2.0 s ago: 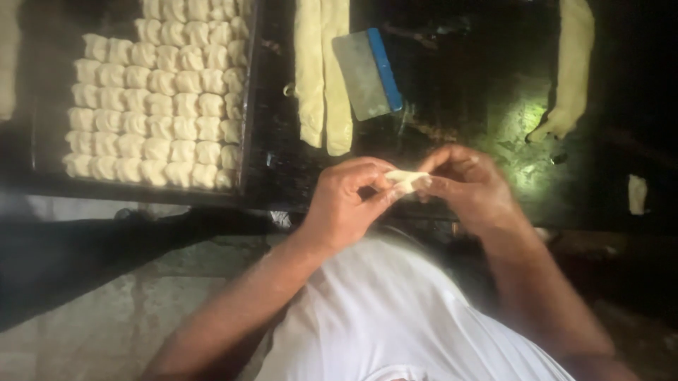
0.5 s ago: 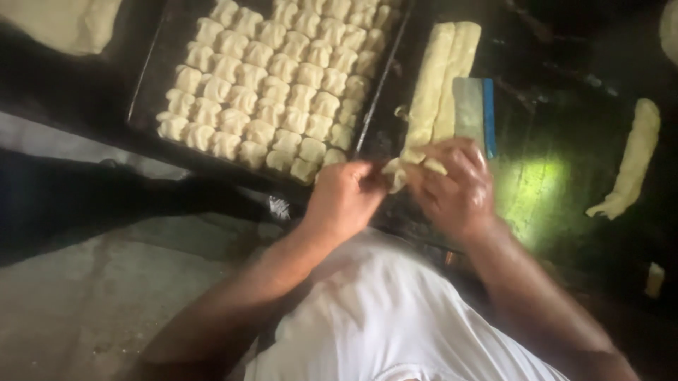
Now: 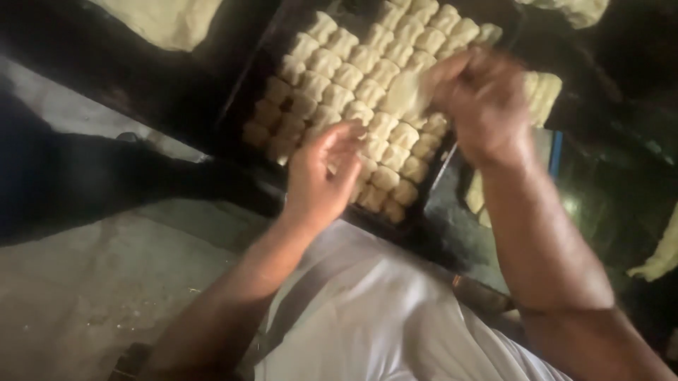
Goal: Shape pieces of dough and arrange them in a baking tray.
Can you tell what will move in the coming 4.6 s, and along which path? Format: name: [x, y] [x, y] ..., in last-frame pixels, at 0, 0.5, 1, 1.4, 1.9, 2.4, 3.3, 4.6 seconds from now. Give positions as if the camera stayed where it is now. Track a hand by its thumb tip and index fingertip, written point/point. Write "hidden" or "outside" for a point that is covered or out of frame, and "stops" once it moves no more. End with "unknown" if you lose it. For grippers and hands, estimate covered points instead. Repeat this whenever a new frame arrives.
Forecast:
dough scraper with blue handle: [548, 153] [548, 153] [548, 153] [548, 153] [548, 118] [597, 134] stops
long dough strip: [545, 101] [545, 101] [545, 101] [545, 101] [545, 101] [503, 122] [604, 274] outside
small dough piece: [406, 95] [363, 48] [335, 18] [329, 16] [356, 5] stops
left hand: [357, 154]/[357, 126] [314, 21]/[323, 13] [333, 11]/[342, 8] [325, 5]/[337, 1] [463, 129]/[484, 101] [479, 208]/[487, 186] [509, 242]/[503, 238] [539, 254]/[535, 238]
right hand: [435, 83]/[432, 85] [438, 62]/[429, 57] [532, 207]/[527, 197] [537, 217]/[541, 202] [516, 121]/[563, 82] [511, 57]/[527, 35] [622, 297]/[623, 286] [660, 321]/outside

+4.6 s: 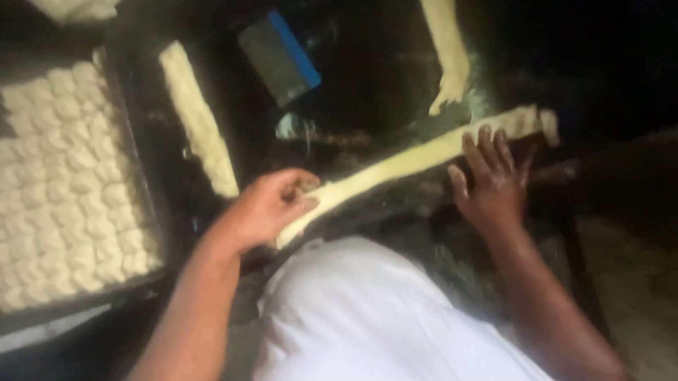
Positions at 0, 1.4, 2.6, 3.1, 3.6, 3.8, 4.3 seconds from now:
dough scraper with blue handle: [279, 58] [279, 58] [291, 62] [269, 202] [383, 170] [418, 161] [517, 121]
long dough strip: [408, 163] [349, 181] [257, 180] [257, 180] hidden hidden hidden
left hand: [312, 204]/[312, 186] [290, 203]/[287, 185] [182, 232]/[162, 213] [194, 227]/[179, 206] [202, 222]/[189, 204] [204, 220]/[193, 202] [228, 213]/[219, 191]
right hand: [472, 159]/[482, 125] [307, 229]/[305, 198] [297, 60]/[323, 25] [297, 185]/[306, 159] [385, 158]/[393, 141] [422, 152]/[437, 138] [513, 112]/[523, 98]

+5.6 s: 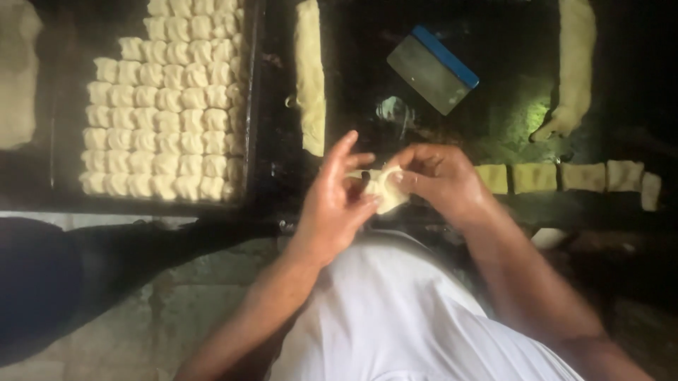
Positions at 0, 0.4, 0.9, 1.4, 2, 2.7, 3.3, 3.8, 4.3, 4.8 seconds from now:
small dough piece: [386, 188] [378, 182] [389, 184] [362, 182] [354, 186] [397, 128] hidden hidden hidden hidden
left hand: [376, 198]/[363, 143] [370, 187]/[381, 168] [385, 204]/[374, 203] [354, 192]/[362, 169] [345, 191]/[342, 178] [214, 195]/[208, 170] [116, 237]/[96, 218] [100, 230]/[82, 213] [105, 226]/[89, 210] [136, 216]/[126, 199]
right hand: [394, 181]/[388, 169] [377, 211]/[383, 182] [395, 180]/[384, 166] [376, 201]/[369, 188] [354, 181]/[345, 166] [388, 133]/[392, 111] [91, 33]/[105, 12] [132, 37]/[149, 22] [135, 48]/[149, 41] [337, 119]/[338, 117]

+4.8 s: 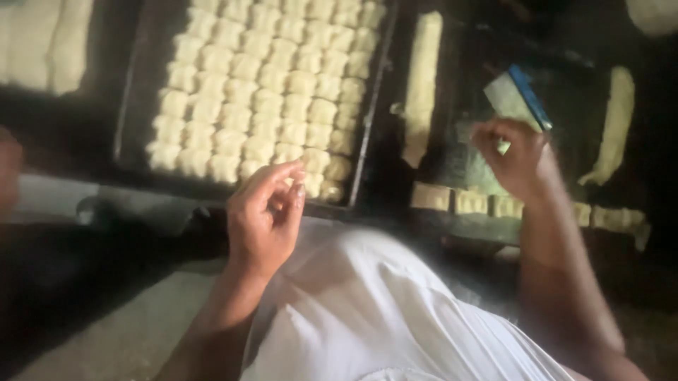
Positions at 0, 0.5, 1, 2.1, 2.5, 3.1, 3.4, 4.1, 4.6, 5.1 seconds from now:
small dough piece: [431, 197] [447, 213] [482, 196] [454, 195] [457, 202] [447, 191] [438, 183] [435, 184] [429, 186] [425, 188]
left hand: [300, 183]/[298, 165] [440, 211]/[444, 198] [479, 191]/[479, 180] [444, 209]/[429, 174] [447, 218]/[421, 147] [443, 193]/[449, 180] [431, 180]/[432, 169] [424, 177]/[428, 166] [420, 196]/[408, 136] [339, 179]/[339, 142]
right hand: [476, 134]/[474, 132] [454, 214]/[454, 196] [482, 210]/[491, 204] [463, 186]/[457, 165] [465, 183]/[461, 166] [444, 224]/[455, 200] [457, 211]/[459, 217] [439, 212]/[451, 187] [436, 192]/[431, 173] [424, 200]/[420, 179]

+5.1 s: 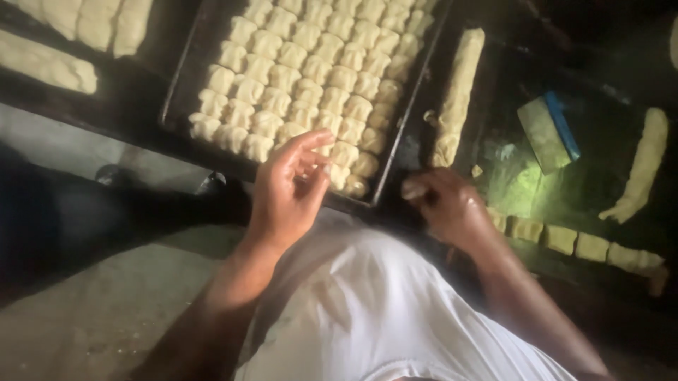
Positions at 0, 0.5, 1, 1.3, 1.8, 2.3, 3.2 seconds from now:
small dough piece: [413, 189] [351, 81] outside outside hidden hidden hidden
small dough piece: hidden hidden hidden hidden hidden [450, 216] [419, 197]
left hand: [324, 170]/[326, 134] [270, 169]/[263, 139] [250, 168]/[246, 148] [250, 167]/[246, 150] [261, 159]/[262, 143] [417, 221]/[420, 186] [417, 203]/[415, 183]
right hand: [412, 201]/[410, 181] outside outside outside [465, 77]/[461, 76] [463, 229]/[464, 219] [458, 221]/[457, 214]

